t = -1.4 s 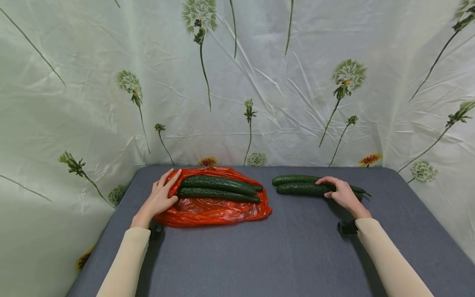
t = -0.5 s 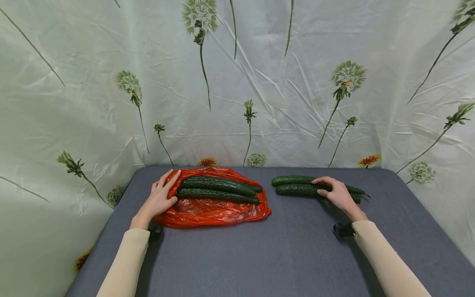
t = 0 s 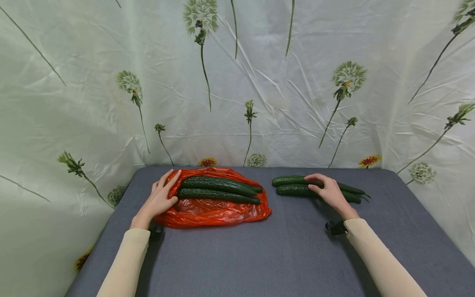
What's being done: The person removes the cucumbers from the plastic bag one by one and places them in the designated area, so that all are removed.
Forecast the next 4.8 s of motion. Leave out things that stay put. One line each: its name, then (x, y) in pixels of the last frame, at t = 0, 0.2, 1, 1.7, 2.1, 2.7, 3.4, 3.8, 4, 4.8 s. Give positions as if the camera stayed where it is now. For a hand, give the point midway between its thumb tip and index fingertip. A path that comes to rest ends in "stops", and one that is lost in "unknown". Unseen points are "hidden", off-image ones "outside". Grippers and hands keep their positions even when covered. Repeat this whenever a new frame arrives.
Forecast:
right hand: (306, 184) (300, 183) (276, 183) (255, 182) (245, 183) (226, 183) (212, 183) (207, 184) (205, 184) (202, 184)

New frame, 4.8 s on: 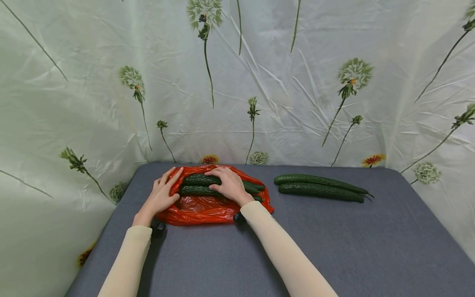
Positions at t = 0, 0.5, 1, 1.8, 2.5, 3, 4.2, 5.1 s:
long curved dark green cucumber: (217, 181) (217, 181) (218, 181) (225, 178) (233, 177) (239, 175) (259, 172) (273, 176)
right hand: (204, 181) (205, 181) (206, 180) (216, 179) (229, 177) (237, 174) (258, 173) (272, 176)

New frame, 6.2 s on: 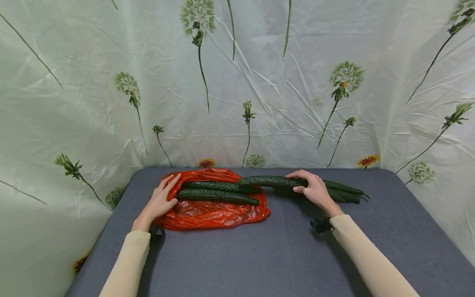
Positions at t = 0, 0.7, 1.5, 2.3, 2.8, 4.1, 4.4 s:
long curved dark green cucumber: (288, 182) (303, 188) (316, 194) (327, 198) (329, 200) stops
right hand: (288, 183) (301, 188) (314, 194) (326, 198) (328, 199) (323, 199) (318, 194)

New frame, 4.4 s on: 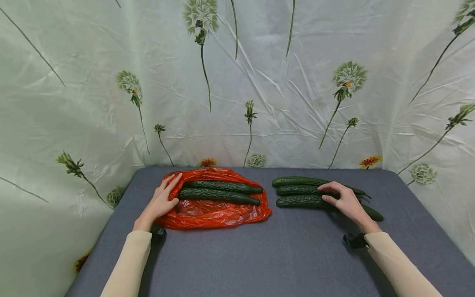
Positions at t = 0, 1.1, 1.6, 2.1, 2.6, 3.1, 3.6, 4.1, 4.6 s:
right hand: (319, 194) (295, 190) (275, 188) (255, 190) (238, 195) (229, 197) (217, 196) (209, 195) (204, 195)

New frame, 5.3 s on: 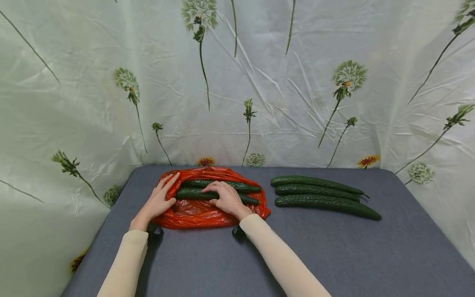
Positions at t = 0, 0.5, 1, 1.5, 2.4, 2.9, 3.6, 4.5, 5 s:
straight dark green cucumber: (214, 196) (213, 197) (213, 196) (215, 195) (225, 194) (232, 191) (244, 190) (261, 192) (272, 194)
right hand: (203, 198) (207, 198) (207, 196) (209, 194) (222, 193) (229, 191) (241, 190) (260, 192) (269, 194)

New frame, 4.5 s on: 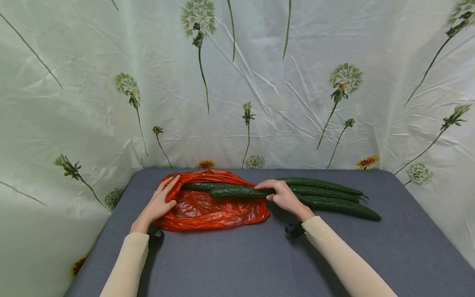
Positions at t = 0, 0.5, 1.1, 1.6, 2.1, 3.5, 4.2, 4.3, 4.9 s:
straight dark green cucumber: (260, 193) (271, 195) (286, 188) (297, 185) (306, 181) (314, 173) stops
right hand: (259, 194) (269, 196) (284, 190) (294, 186) (303, 182) (310, 173) stops

